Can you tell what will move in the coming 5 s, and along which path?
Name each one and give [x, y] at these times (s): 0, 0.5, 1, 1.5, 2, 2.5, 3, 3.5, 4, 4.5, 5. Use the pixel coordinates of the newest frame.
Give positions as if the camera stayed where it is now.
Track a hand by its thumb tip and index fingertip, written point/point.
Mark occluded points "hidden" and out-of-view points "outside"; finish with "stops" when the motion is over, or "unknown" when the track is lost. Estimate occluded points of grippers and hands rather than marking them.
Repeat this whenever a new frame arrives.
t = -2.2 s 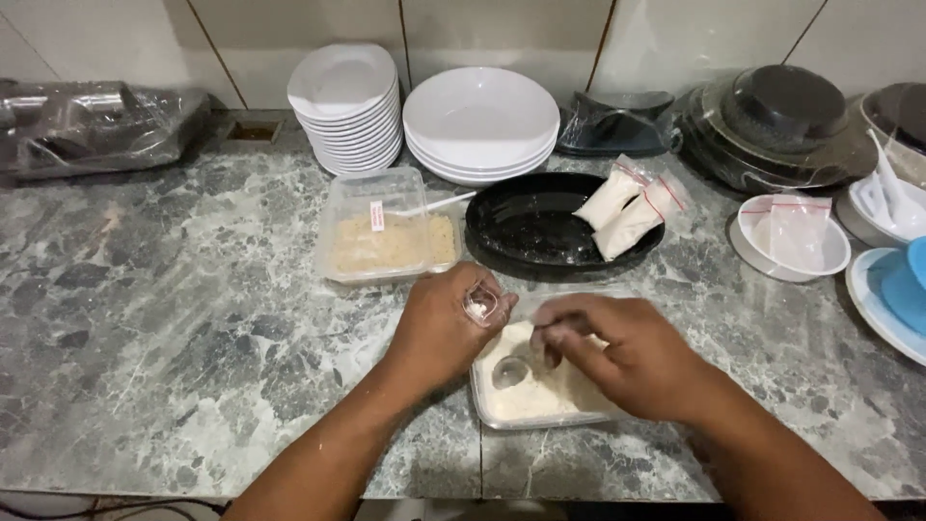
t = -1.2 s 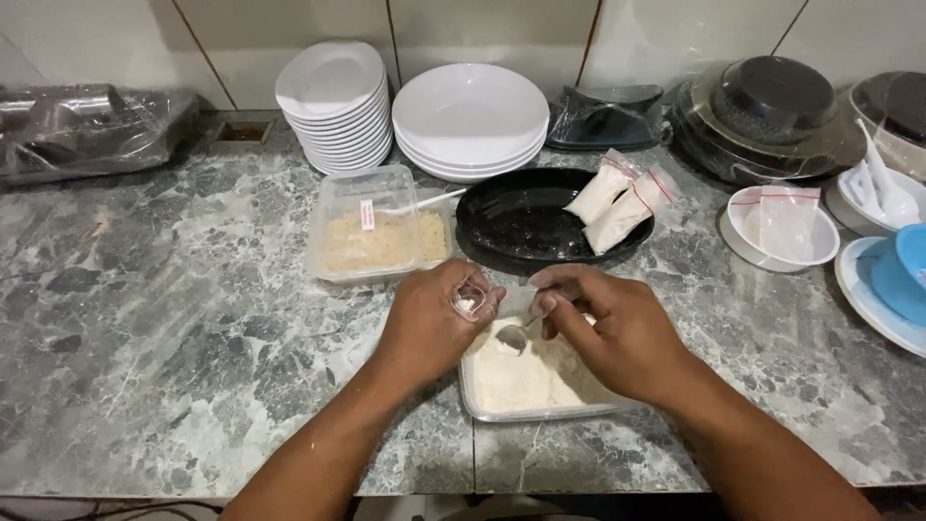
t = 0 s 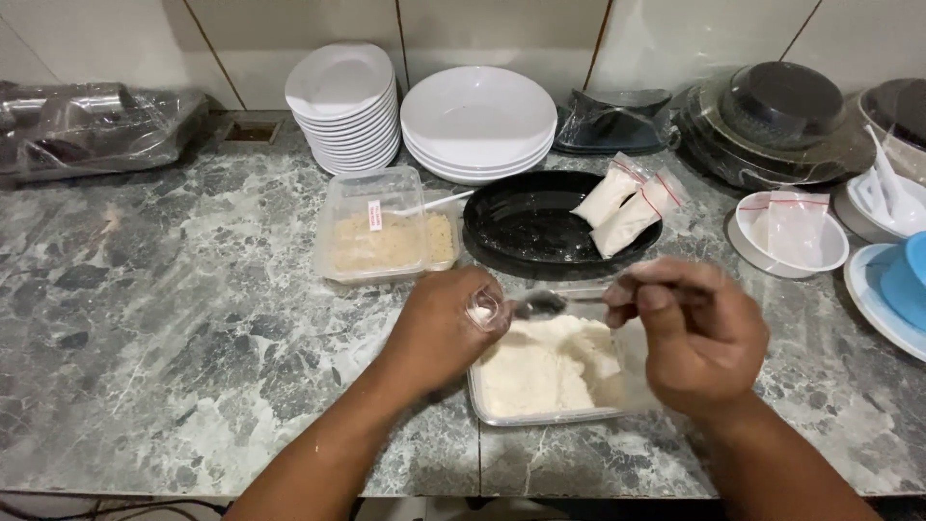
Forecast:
metal spoon: [586, 301] [534, 312] [533, 320] [598, 300] [527, 315] [536, 320] [535, 319] [508, 333] [520, 323] [526, 324] [550, 315]
small clear zip bag: [483, 310] [477, 299] [473, 300] [474, 300] [491, 316] [463, 289] [474, 296] stops
left hand: [508, 319]/[500, 313] [505, 303]/[492, 292] [497, 294]/[486, 285] [505, 302]/[487, 292] [512, 323]/[502, 308] [494, 287]/[480, 278] [506, 293]/[489, 290] stops
right hand: [640, 302]/[629, 284] [556, 305]/[544, 292] [557, 304]/[547, 288] [636, 261]/[622, 244] [564, 332]/[547, 312] [570, 331]/[547, 323] [557, 335]/[530, 322] [545, 343]/[517, 329] [548, 322]/[527, 306] [551, 310]/[534, 290] [573, 288]/[559, 263]

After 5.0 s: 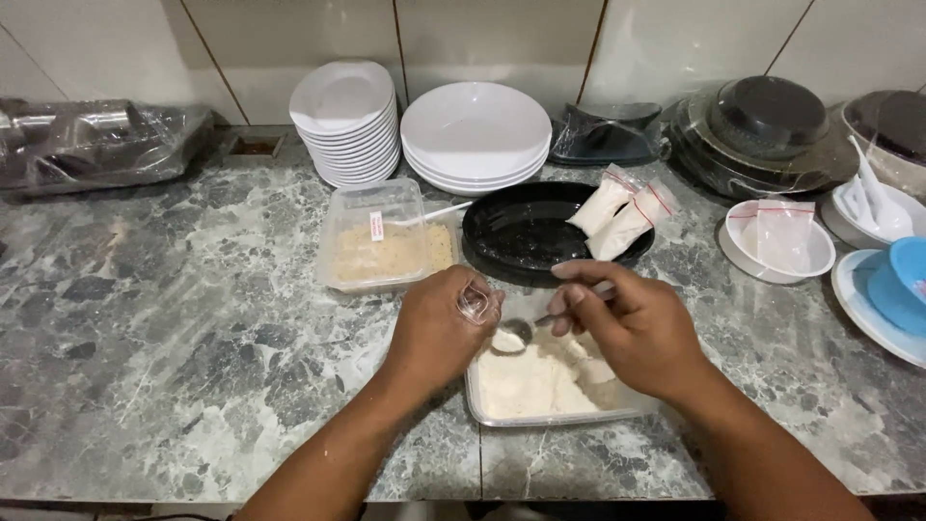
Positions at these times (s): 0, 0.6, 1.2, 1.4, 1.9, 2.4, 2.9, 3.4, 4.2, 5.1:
metal spoon: [548, 320] [575, 297] [571, 300] [600, 323] [532, 330] [577, 329] [586, 360] [592, 374] [544, 376] [545, 354]
small clear zip bag: [476, 302] [484, 314] [486, 317] [457, 293] [476, 304] stops
left hand: [503, 301]/[487, 297] [509, 327]/[497, 304] [505, 321]/[500, 311] [494, 292]/[487, 288] [504, 300]/[491, 299] [503, 302]/[495, 296] [506, 308]/[494, 307] [502, 310]/[492, 308] [503, 307]/[491, 313] [504, 306]/[493, 305]
right hand: [570, 293]/[556, 270] [618, 272]/[603, 259] [618, 315]/[601, 295] [614, 300]/[594, 279] [552, 341]/[537, 316] [597, 336]/[575, 319] [611, 380]/[586, 347] [606, 383]/[594, 358] [557, 383]/[540, 354] [560, 359]/[546, 331]

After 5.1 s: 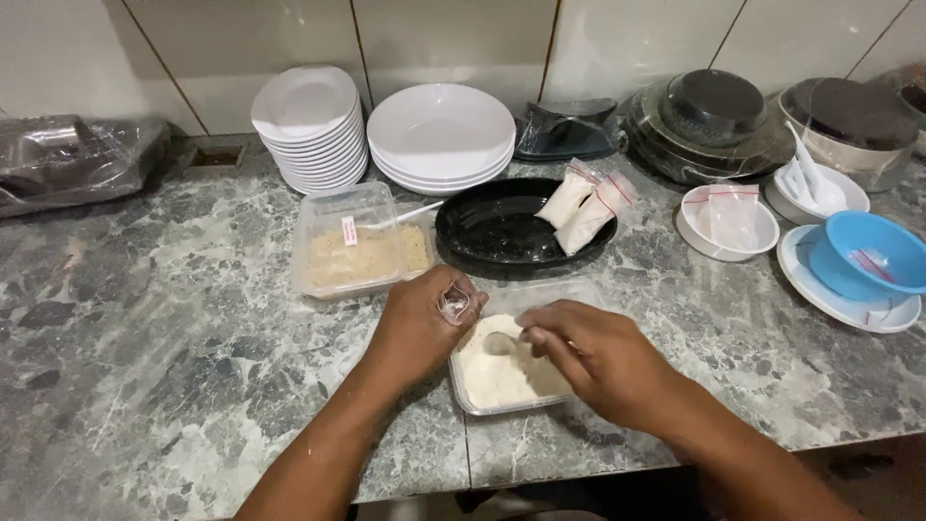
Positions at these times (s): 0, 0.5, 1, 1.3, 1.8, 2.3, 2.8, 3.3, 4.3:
metal spoon: [522, 342] [524, 358] [558, 320] [559, 315] [572, 315] [538, 314] [544, 316] [571, 283] [516, 311]
right hand: [536, 345]/[522, 320] [542, 350]/[524, 331] [578, 314]/[566, 300] [576, 310]/[569, 307] [592, 311]/[593, 317] [555, 310]/[538, 303] [568, 293]/[553, 285] [612, 243]/[593, 241] [533, 316]/[519, 298]

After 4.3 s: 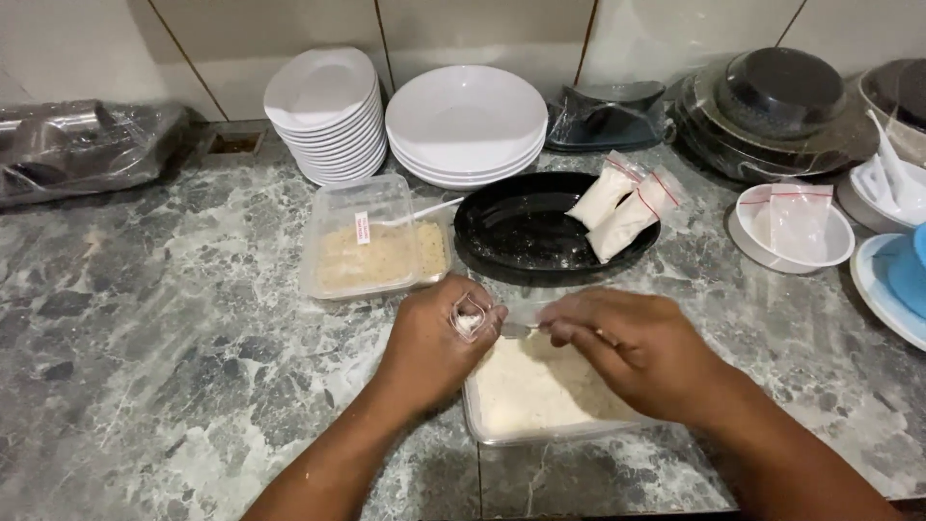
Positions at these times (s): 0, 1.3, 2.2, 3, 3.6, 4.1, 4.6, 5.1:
metal spoon: [538, 329] [540, 316] [553, 323] [605, 312] [530, 332] [536, 325] [552, 329] [579, 312]
small clear zip bag: [469, 317] [483, 326] [470, 317] [476, 321] [487, 328] [464, 305] stops
left hand: [501, 315]/[488, 310] [500, 344]/[504, 325] [507, 320]/[488, 300] [508, 329]/[492, 314] [509, 350]/[501, 320] [498, 308]/[485, 298] stops
right hand: [558, 336]/[542, 313] [574, 323]/[560, 296] [567, 303]/[554, 295] [643, 255]/[622, 252] [560, 353]/[547, 330] [573, 334]/[552, 330] [585, 340]/[561, 342] [597, 336]/[573, 317]

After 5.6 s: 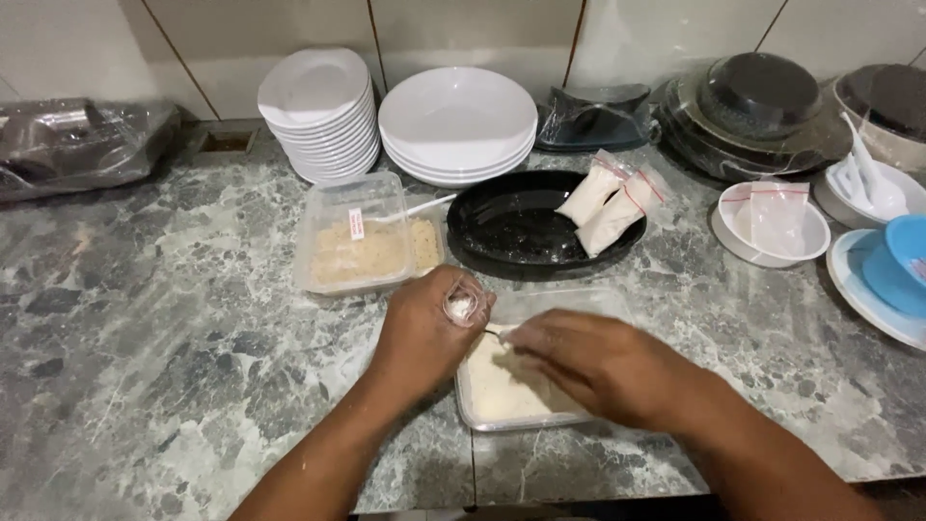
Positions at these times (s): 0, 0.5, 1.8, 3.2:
metal spoon: [503, 336] [513, 376] [567, 324] [582, 338]
right hand: [530, 369]/[509, 338] [554, 375]/[526, 359] [575, 322]/[564, 303] [582, 326]/[565, 314]

